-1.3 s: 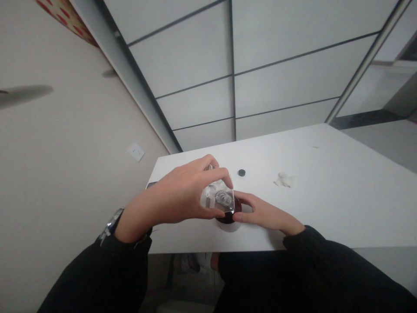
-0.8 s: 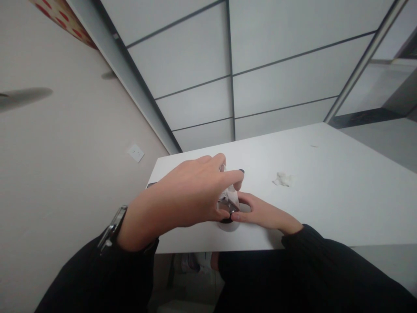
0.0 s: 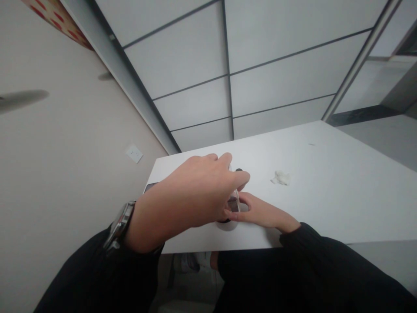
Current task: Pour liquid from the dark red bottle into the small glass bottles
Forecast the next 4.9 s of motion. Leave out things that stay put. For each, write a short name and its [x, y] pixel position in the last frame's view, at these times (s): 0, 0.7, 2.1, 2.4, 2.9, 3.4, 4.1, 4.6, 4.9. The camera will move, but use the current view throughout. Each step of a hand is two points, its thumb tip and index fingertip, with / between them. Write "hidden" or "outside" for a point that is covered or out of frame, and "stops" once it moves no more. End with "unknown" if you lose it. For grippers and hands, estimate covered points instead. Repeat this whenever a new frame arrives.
dark red bottle: [226, 216] [227, 214] [223, 207] [232, 205] [241, 200] [244, 199] [245, 198] [239, 203] [232, 209]
small square clear glass bottle: [232, 197] [226, 198] [192, 194] [195, 195] [197, 201] [197, 201] [197, 201] hidden hidden
small square clear glass bottle: hidden hidden [217, 184] [217, 184] [217, 184] [217, 184] [209, 176] [199, 206] [199, 208]
left hand: [226, 202]/[228, 192] [223, 207]/[227, 191] [194, 208]/[189, 181] [197, 208]/[188, 189] [202, 210]/[190, 179] unknown
right hand: [223, 217]/[222, 209] [223, 217]/[218, 205] [223, 217]/[213, 198] [233, 214]/[221, 196] [244, 208]/[230, 192] [248, 206]/[233, 190] [250, 205]/[233, 190] [245, 213]/[226, 196] [238, 218]/[219, 201]

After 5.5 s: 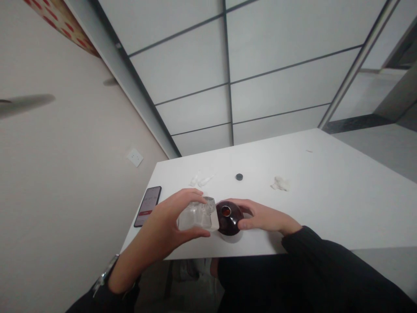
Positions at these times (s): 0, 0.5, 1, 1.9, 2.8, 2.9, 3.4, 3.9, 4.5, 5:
left hand: [209, 231]/[207, 203] [208, 233]/[211, 207] [210, 232]/[212, 207] stops

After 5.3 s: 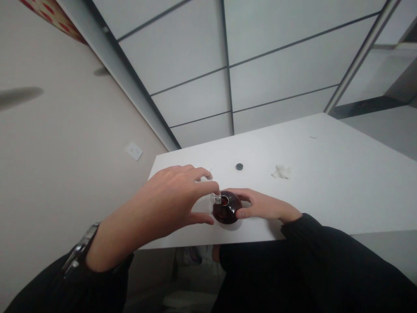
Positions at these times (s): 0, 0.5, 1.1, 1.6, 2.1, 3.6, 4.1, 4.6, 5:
small square clear glass bottle: [202, 203] [204, 204] [206, 203] [205, 200] [207, 200] [212, 201] [214, 201] [219, 202] [221, 202]
left hand: [209, 219]/[213, 196] [213, 219]/[216, 197] [213, 217]/[218, 197] [204, 217]/[213, 189] [207, 218]/[214, 184] [211, 216]/[222, 185] [215, 212]/[222, 184] [214, 211]/[225, 188] [216, 210]/[224, 196]

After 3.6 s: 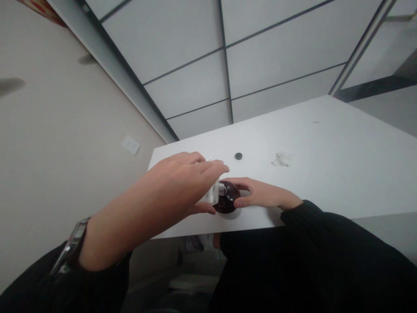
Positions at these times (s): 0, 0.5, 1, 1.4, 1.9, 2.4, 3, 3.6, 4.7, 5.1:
small square clear glass bottle: [209, 191] [211, 191] [216, 192] [218, 192] [220, 193] [223, 194] [228, 200] hidden [207, 191] [201, 186]
left hand: [208, 207]/[219, 175] [212, 203]/[219, 174] [211, 202]/[222, 177] [213, 200]/[221, 186] [216, 199]/[224, 186] [219, 201]/[227, 189] [224, 195]/[233, 188] [225, 191]/[236, 188] [208, 205]/[227, 174] [206, 207]/[211, 166]
right hand: [226, 206]/[213, 191] [227, 207]/[214, 191] [226, 207]/[212, 187] [227, 207]/[212, 187] [226, 207]/[213, 189] [227, 207]/[215, 193] [227, 206]/[218, 194] [228, 207]/[221, 195] [227, 207]/[212, 189] [227, 207]/[213, 191]

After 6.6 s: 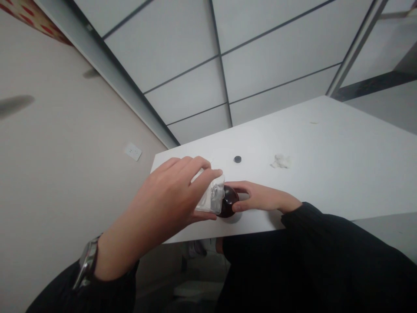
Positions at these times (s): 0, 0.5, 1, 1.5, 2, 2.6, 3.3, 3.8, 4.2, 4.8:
dark red bottle: [227, 202] [230, 201] [232, 202] [232, 202] [230, 201] [225, 203] [225, 202] [243, 192] [244, 179] [241, 172]
small square clear glass bottle: [209, 192] [220, 191] [227, 195] [228, 196] [223, 193] [207, 168] [212, 174] [211, 182] [211, 184] [212, 177]
left hand: [210, 211]/[215, 178] [220, 205]/[220, 181] [219, 208]/[221, 187] [221, 206]/[221, 186] [215, 208]/[219, 179] [209, 187]/[212, 146] [216, 184]/[209, 165] [214, 198]/[208, 172] [212, 199]/[208, 175] [214, 188]/[210, 166]
right hand: [226, 211]/[214, 196] [227, 211]/[215, 197] [227, 212]/[220, 200] [226, 211]/[220, 201] [226, 211]/[216, 197] [228, 211]/[213, 196] [229, 213]/[213, 193] [247, 202]/[229, 184] [246, 184]/[234, 169] [236, 191]/[235, 160]

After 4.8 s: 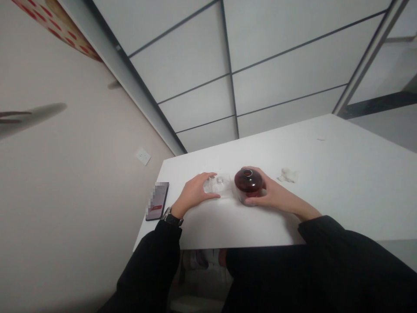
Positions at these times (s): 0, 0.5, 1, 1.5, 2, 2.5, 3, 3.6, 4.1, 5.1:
dark red bottle: [249, 183] [250, 183] [253, 192] [248, 199] [247, 199] [246, 199] [244, 198] [245, 198] [248, 195] [253, 195]
small square clear glass bottle: hidden [196, 194] [223, 212] stops
left hand: [220, 197]/[217, 175] [203, 201]/[191, 183] [229, 225]/[217, 203] [234, 227]/[219, 203] stops
right hand: [243, 202]/[242, 171] [245, 203]/[246, 178] [250, 207]/[251, 181] [251, 207]/[244, 184] [253, 202]/[241, 183] [255, 201]/[238, 182] [256, 200]/[235, 183] [257, 199]/[234, 182] [257, 197]/[234, 181] [257, 196]/[240, 185]

